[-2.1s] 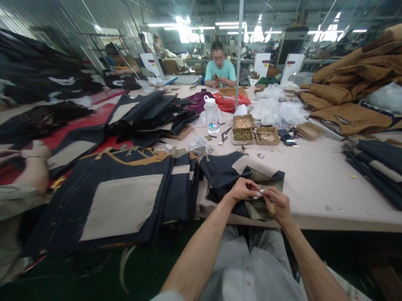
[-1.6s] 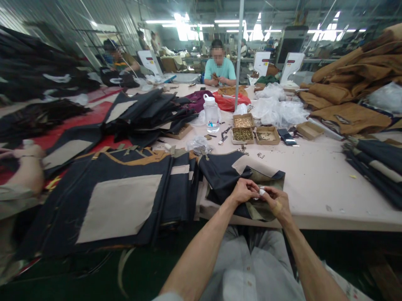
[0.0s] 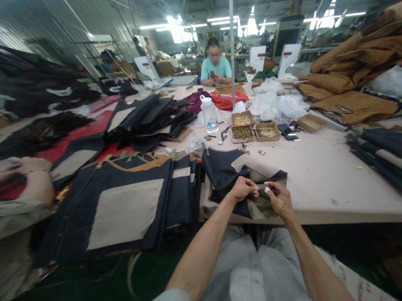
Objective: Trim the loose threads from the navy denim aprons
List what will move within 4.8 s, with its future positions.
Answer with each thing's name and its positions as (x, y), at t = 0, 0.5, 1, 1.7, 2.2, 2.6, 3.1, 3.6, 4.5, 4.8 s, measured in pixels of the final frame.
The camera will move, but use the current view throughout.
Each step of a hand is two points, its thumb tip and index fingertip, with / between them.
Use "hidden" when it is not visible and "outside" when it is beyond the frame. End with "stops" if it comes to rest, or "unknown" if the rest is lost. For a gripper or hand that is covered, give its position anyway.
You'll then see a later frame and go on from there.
right hand: (266, 188)/(265, 183) (266, 194)/(266, 192) (272, 200)/(273, 198) (273, 200)/(270, 198) (271, 199)/(269, 201) (271, 200)/(269, 201) (271, 200)/(269, 202) (269, 197)/(267, 199) (267, 199)/(266, 195) (268, 195)/(267, 195)

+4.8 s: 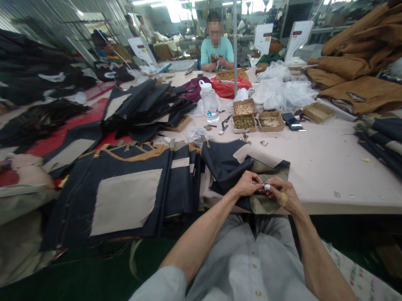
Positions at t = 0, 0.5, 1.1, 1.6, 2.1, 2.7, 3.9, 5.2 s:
left hand: (265, 187)/(263, 186) (264, 189)/(264, 187) (264, 186)/(264, 183) (261, 183)/(261, 180) (259, 179)/(258, 178) (255, 178)/(254, 175) (251, 180)/(254, 177) (249, 183)/(251, 180)
right hand: (267, 187)/(266, 187) (266, 187)/(267, 189) (266, 187)/(266, 185) (264, 186)/(263, 182) (262, 183)/(260, 181) (260, 185)/(259, 182) (260, 182)/(260, 181) (264, 147)/(266, 149)

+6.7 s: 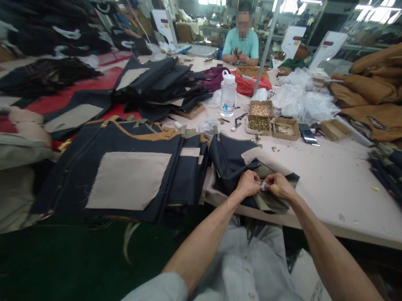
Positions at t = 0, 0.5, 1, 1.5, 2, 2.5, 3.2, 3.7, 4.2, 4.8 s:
navy denim apron with beige pocket and olive lining: (250, 169) (247, 170) (248, 170) (252, 177) (251, 181) (253, 190) (260, 191) (258, 190) (281, 185) (265, 198)
left hand: (259, 185)/(260, 184) (256, 180)/(258, 179) (258, 179)/(259, 178) (268, 197)/(264, 186) (240, 215)/(241, 211) unknown
right hand: (266, 188)/(265, 187) (264, 186)/(265, 185) (264, 186)/(264, 185) (283, 188)/(284, 177) (281, 167)/(280, 165) (277, 157)/(273, 156) (284, 176)/(281, 175) (286, 215)/(286, 196) (332, 176)/(333, 167) (298, 206)/(294, 193)

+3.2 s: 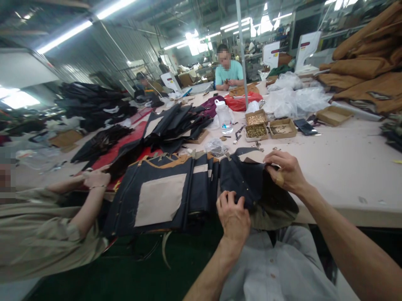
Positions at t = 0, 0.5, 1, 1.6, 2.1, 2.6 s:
navy denim apron with beige pocket and olive lining: (254, 184) (256, 184) (267, 174) (269, 192) (273, 188) (281, 174)
left hand: (245, 206)/(244, 199) (217, 182)/(218, 187) (232, 210)/(231, 208) (249, 219)/(245, 219) (266, 191)/(262, 190) (269, 181)/(269, 184)
right hand: (269, 167)/(266, 166) (295, 204)/(290, 186) (320, 157)/(320, 148) (299, 193)/(292, 181) (282, 201)/(275, 195) (325, 176)/(333, 172)

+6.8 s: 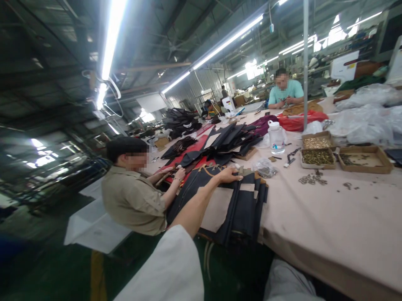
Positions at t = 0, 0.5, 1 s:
navy denim apron with beige pocket and tan trim: (204, 203) (218, 183) (271, 170)
left hand: (243, 178)/(237, 178) (214, 129)/(211, 131) (241, 90)/(236, 99)

